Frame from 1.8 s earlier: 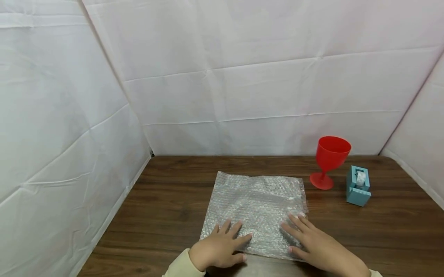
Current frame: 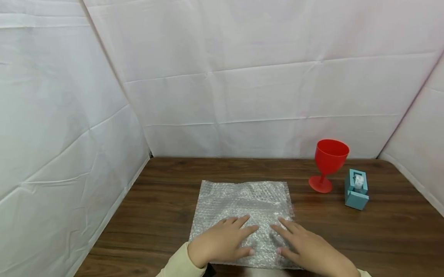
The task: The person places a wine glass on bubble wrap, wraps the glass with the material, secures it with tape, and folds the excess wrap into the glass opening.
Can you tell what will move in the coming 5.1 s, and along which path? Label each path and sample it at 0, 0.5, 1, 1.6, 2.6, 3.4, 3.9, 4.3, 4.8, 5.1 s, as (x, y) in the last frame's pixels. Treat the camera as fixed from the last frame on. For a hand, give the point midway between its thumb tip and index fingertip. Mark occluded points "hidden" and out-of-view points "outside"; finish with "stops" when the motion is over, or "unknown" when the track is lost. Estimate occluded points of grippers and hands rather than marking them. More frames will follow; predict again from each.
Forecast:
red plastic wine glass: (328, 164) (328, 164) (328, 164) (328, 164) (333, 156) (337, 159) (338, 159) (335, 163) (323, 174) (310, 181)
left hand: (257, 237) (281, 190) (299, 172) (312, 163) (320, 152) (321, 150) (319, 147) (313, 149) (303, 155) (293, 162)
right hand: (274, 235) (320, 185) (344, 171) (344, 162) (341, 155) (343, 154) (343, 152) (337, 154) (328, 159) (317, 164)

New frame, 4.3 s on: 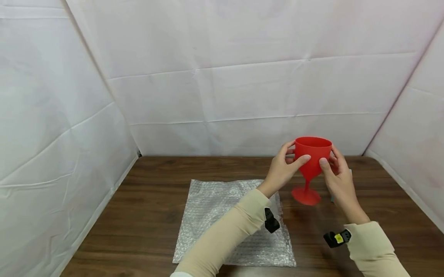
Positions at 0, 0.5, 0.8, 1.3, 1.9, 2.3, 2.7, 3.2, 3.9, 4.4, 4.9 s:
red plastic wine glass: (311, 165) (301, 175) (292, 181) (274, 191) (245, 197) (228, 200) (214, 204) (204, 202) (201, 204) stops
left hand: (300, 147) (290, 154) (281, 160) (264, 168) (237, 174) (220, 179) (208, 183) (199, 184) (197, 185) (196, 188) (196, 188)
right hand: (323, 152) (314, 158) (304, 162) (287, 170) (257, 177) (239, 179) (224, 183) (215, 184) (211, 187) (210, 190) (210, 191)

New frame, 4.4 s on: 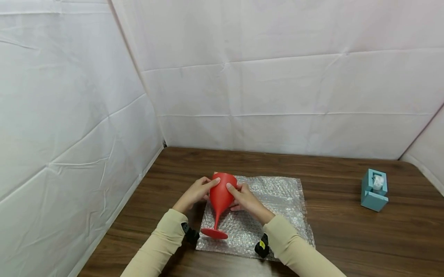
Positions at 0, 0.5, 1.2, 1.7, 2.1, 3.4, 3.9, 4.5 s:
red plastic wine glass: (221, 199) (221, 199) (222, 199) (222, 200) (223, 199) (230, 201) (233, 201) (236, 202)
right hand: (232, 184) (232, 185) (233, 186) (233, 187) (235, 186) (245, 187) (247, 188) (251, 190)

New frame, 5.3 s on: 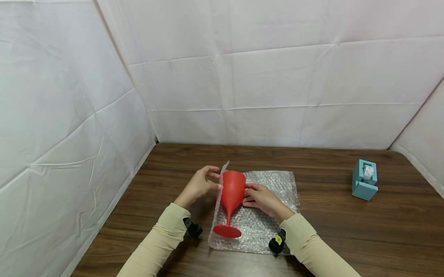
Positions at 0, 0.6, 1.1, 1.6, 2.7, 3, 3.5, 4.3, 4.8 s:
red plastic wine glass: (232, 197) (233, 197) (235, 197) (236, 197) (240, 198) (241, 198) stops
left hand: (223, 176) (224, 176) (225, 176) (226, 176) (231, 177) (234, 177) (236, 177) (238, 177) (239, 176)
right hand: (246, 186) (246, 182) (245, 184) (245, 185) (251, 185) (253, 185) (254, 187) stops

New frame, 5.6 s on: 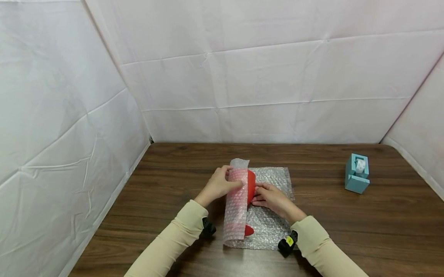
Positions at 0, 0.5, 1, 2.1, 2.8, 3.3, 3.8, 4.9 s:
clear bubble wrap sheet: (255, 209) (255, 208) (257, 209) (258, 209) (258, 207) (260, 207) (261, 206) (265, 206)
red plastic wine glass: (242, 196) (244, 197) (245, 196) (246, 197) (248, 197) (251, 197) (253, 197) (256, 197)
left hand: (239, 174) (242, 173) (243, 172) (246, 173) (243, 172) (245, 174) (246, 174) (251, 175)
right hand: (255, 185) (256, 186) (257, 183) (256, 185) (259, 185) (263, 186) (266, 187) (270, 189)

